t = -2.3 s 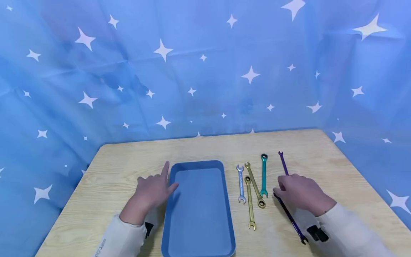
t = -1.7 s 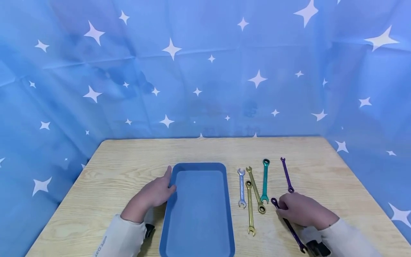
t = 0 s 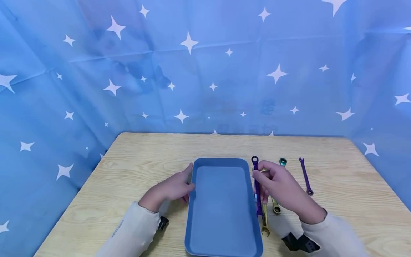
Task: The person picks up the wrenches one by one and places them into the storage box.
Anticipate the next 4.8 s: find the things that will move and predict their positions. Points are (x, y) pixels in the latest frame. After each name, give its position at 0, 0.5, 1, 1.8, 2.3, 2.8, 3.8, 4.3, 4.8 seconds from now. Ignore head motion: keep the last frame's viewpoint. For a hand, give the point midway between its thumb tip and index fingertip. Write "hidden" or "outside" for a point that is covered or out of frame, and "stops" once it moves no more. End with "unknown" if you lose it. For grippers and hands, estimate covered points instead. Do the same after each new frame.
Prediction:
large purple combination wrench: (258, 188) (243, 194) (239, 200) (232, 203) (232, 205) (230, 212) (227, 217) stops
right hand: (259, 178) (247, 183) (242, 193) (235, 200) (235, 202) (234, 209) (233, 214) (232, 212) (233, 209)

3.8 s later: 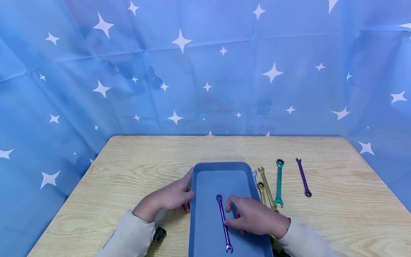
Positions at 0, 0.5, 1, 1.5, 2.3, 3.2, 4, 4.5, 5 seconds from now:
right hand: (230, 219) (230, 218) (230, 214) (238, 205) (248, 193) (261, 184) (269, 187) (272, 187) (272, 189)

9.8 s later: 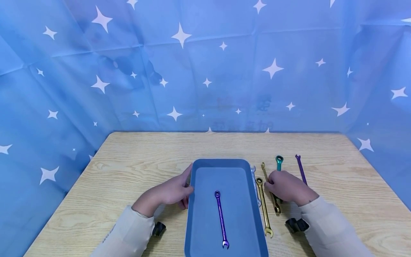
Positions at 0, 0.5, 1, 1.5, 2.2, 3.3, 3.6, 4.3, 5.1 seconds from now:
gold ratchet wrench: (270, 188) (270, 187) (268, 183) (264, 177) (264, 171) (260, 171) (258, 172) (255, 174) (249, 177)
right hand: (275, 188) (275, 189) (275, 185) (272, 177) (270, 171) (267, 172) (265, 173) (261, 175) (256, 180)

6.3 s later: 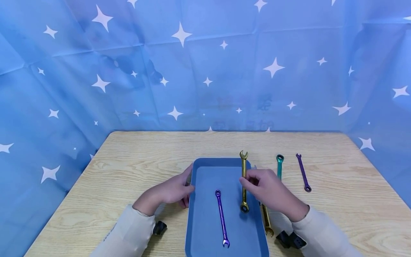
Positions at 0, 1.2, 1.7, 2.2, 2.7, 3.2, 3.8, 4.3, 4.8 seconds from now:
gold ratchet wrench: (244, 181) (237, 192) (233, 196) (232, 198) (232, 202) (231, 204) (232, 205) (233, 207) (234, 209)
right hand: (251, 186) (244, 195) (240, 200) (238, 202) (237, 205) (239, 208) stops

